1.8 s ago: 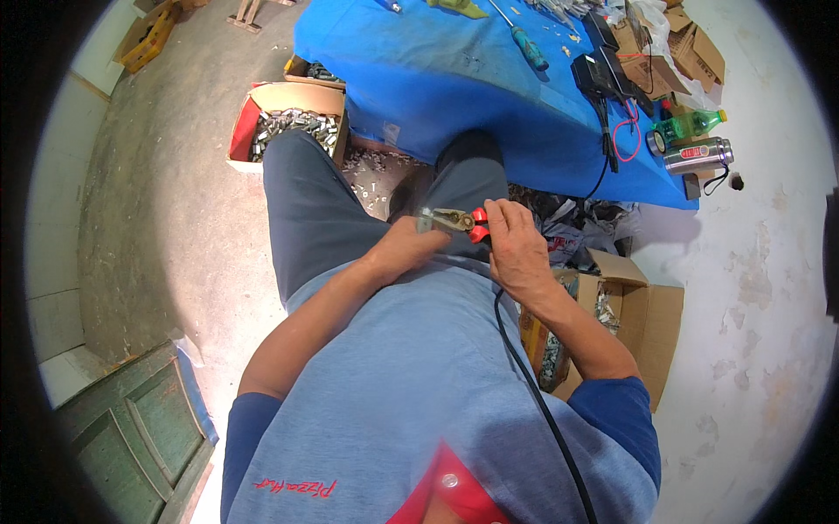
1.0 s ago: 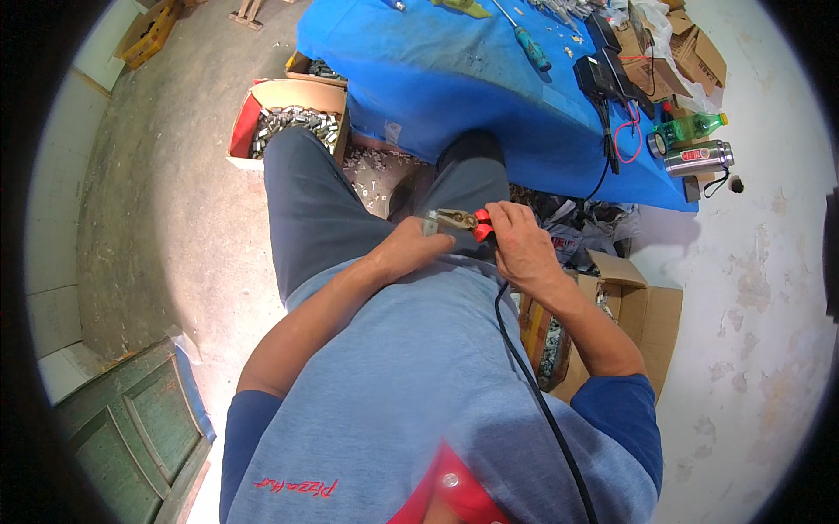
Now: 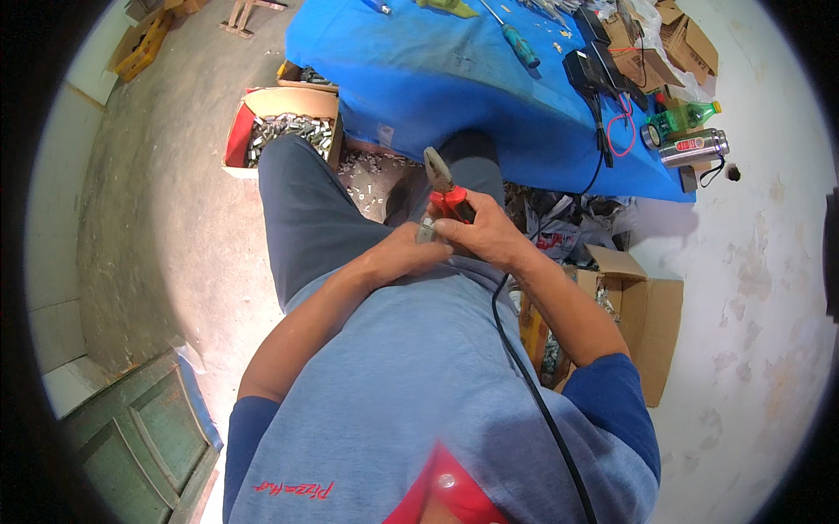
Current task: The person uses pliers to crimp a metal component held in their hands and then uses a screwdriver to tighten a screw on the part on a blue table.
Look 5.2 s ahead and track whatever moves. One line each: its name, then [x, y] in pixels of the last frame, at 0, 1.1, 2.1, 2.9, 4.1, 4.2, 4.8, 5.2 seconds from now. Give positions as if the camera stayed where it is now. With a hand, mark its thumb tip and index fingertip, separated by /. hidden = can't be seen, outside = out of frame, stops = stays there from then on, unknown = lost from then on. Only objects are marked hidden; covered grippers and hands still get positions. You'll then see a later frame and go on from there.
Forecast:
red and black pliers: [450, 196] [480, 194] [475, 255] [480, 254] [479, 258] [479, 260] stops
small silver metal component: [425, 232] [417, 228] [423, 231] [426, 232] [429, 237] [429, 236] [431, 246] [433, 247]
right hand: [436, 225]/[431, 211] [470, 215]/[458, 207] [488, 287]/[476, 282] [496, 279]/[490, 281] [495, 284]/[485, 288] [494, 286]/[485, 289] [501, 289]/[491, 276] [509, 283]/[494, 268]

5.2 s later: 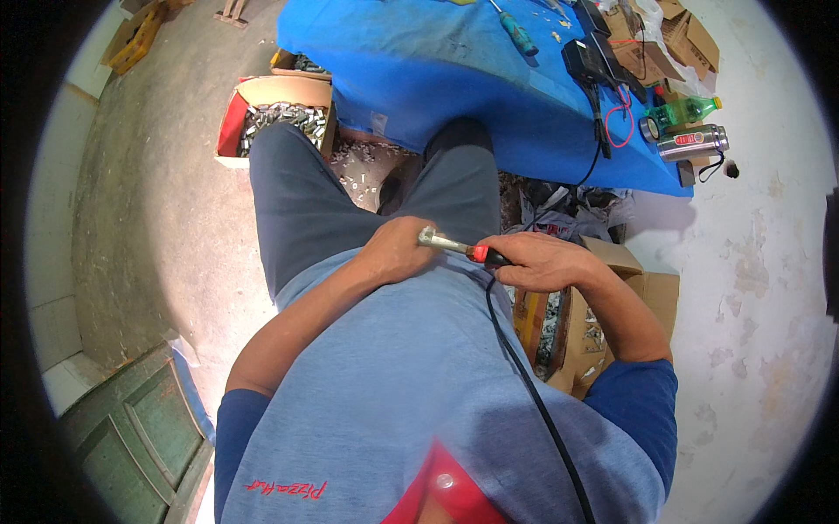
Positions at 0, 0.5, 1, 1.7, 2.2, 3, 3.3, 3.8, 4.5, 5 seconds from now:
red and black pliers: [478, 253] [476, 254] [471, 234] [467, 220] [459, 236] [458, 228] [459, 232] [467, 234] [448, 200] [448, 200]
small silver metal component: [426, 237] [426, 234] [417, 222] [402, 223] [402, 221] [408, 222] [412, 221] [416, 223] stops
left hand: [432, 250]/[429, 248] [435, 240]/[423, 247] [436, 241]/[422, 250] [435, 230]/[414, 250] [430, 230]/[418, 250] [428, 235]/[435, 238] [428, 235]/[433, 240] [434, 228]/[416, 244] [435, 246]/[430, 245] [440, 250]/[432, 252]
right hand: [503, 274]/[488, 258] [490, 276]/[492, 267] [483, 243]/[484, 224] [477, 242]/[466, 211] [467, 260]/[450, 225] [475, 249]/[466, 211] [473, 255]/[461, 216] [474, 257]/[461, 234] [425, 225]/[424, 214] [426, 222]/[423, 214]

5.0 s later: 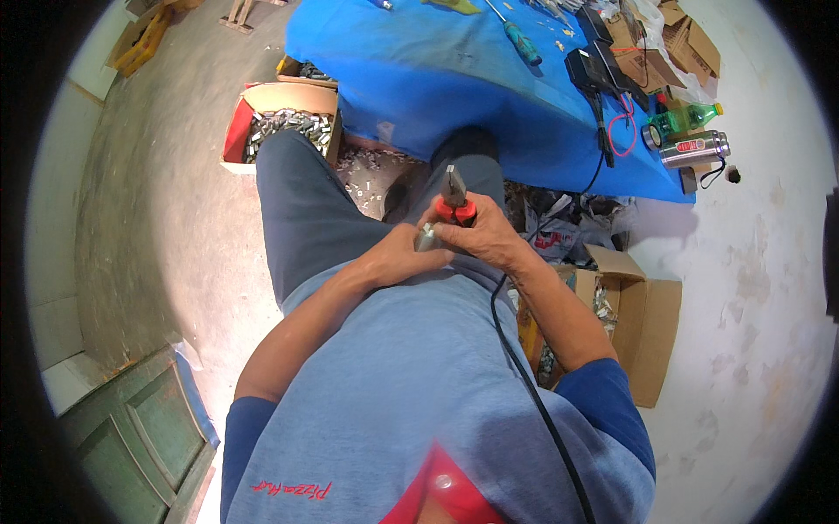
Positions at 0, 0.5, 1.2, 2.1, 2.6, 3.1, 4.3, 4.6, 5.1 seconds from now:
red and black pliers: [455, 208] [483, 219] [470, 253] [469, 250] [469, 248] [465, 247] [447, 231] [440, 218] [462, 241]
small silver metal component: [425, 237] [417, 227] [410, 219] [418, 224] [420, 224] [417, 222] [404, 210] [414, 217] [409, 215]
left hand: [446, 258]/[437, 259] [439, 236]/[430, 250] [427, 226]/[420, 231] [429, 230]/[420, 230] [428, 231]/[424, 227] [426, 230]/[422, 229] [414, 220]/[406, 225] [424, 219]/[415, 232] [426, 224]/[425, 235]
right hand: [433, 230]/[430, 223] [475, 244]/[455, 220] [500, 292]/[474, 278] [501, 278]/[466, 261] [501, 271]/[467, 262] [491, 276]/[465, 267] [461, 257]/[458, 237] [454, 245]/[443, 234] [485, 276]/[460, 260]

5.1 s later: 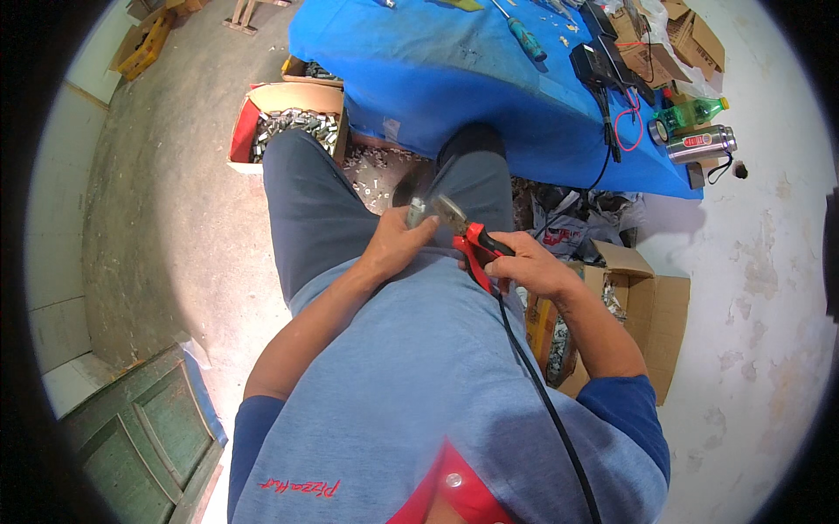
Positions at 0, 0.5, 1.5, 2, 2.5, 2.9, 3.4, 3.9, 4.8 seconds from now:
red and black pliers: [469, 237] [466, 244] [472, 242] [469, 237] [475, 237] [472, 237] [482, 192] [427, 196] [459, 243]
small silver metal component: [416, 212] [418, 215] [421, 217] [421, 213] [421, 217] [420, 216] [423, 219] [424, 233] [407, 215]
left hand: [433, 221]/[432, 232] [431, 224]/[436, 222] [430, 224]/[433, 221] [430, 221]/[421, 219] [431, 224]/[423, 221] [431, 225]/[427, 223] [442, 229]/[434, 236] [446, 242]/[449, 237] [431, 209]/[417, 231]
right hand: [492, 272]/[467, 257] [492, 268]/[463, 257] [501, 261]/[470, 257] [494, 253]/[468, 254] [502, 250]/[475, 254] [495, 257]/[470, 254] [479, 228]/[470, 213] [434, 228]/[425, 207] [468, 271]/[466, 271]

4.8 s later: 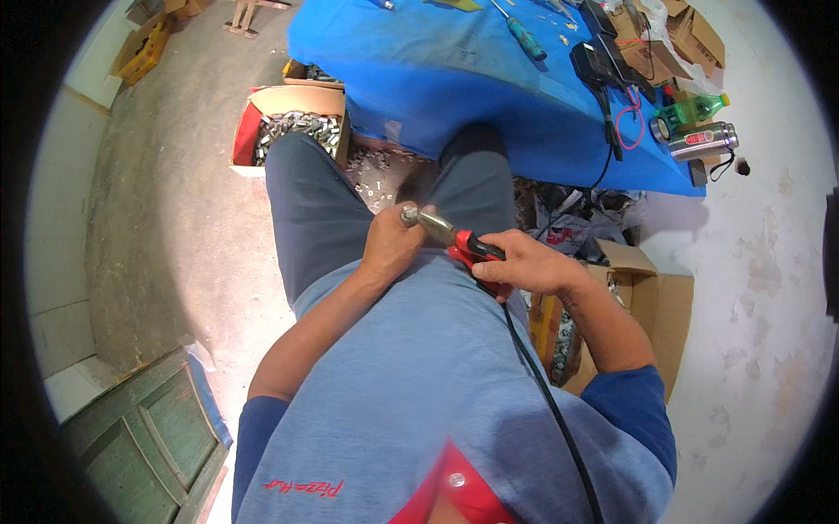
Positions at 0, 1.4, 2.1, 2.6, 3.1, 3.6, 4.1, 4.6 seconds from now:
red and black pliers: [461, 244] [463, 239] [456, 238] [484, 219] [454, 242] stops
small silver metal component: [409, 216] [416, 213] [404, 215] [392, 208] [400, 212] [410, 210] stops
left hand: [434, 210]/[419, 232] [427, 204]/[414, 216] [424, 198]/[412, 215] [421, 201]/[414, 224] [424, 202]/[418, 224] [428, 202]/[416, 215] [431, 206]/[424, 224] [428, 204]/[420, 221]
right hand: [471, 272]/[469, 271] [476, 266]/[476, 271] [477, 267]/[466, 271] [500, 260]/[473, 235] [478, 277]/[470, 276] [472, 275]/[473, 276] [485, 274]/[481, 275] [480, 272]/[471, 271]

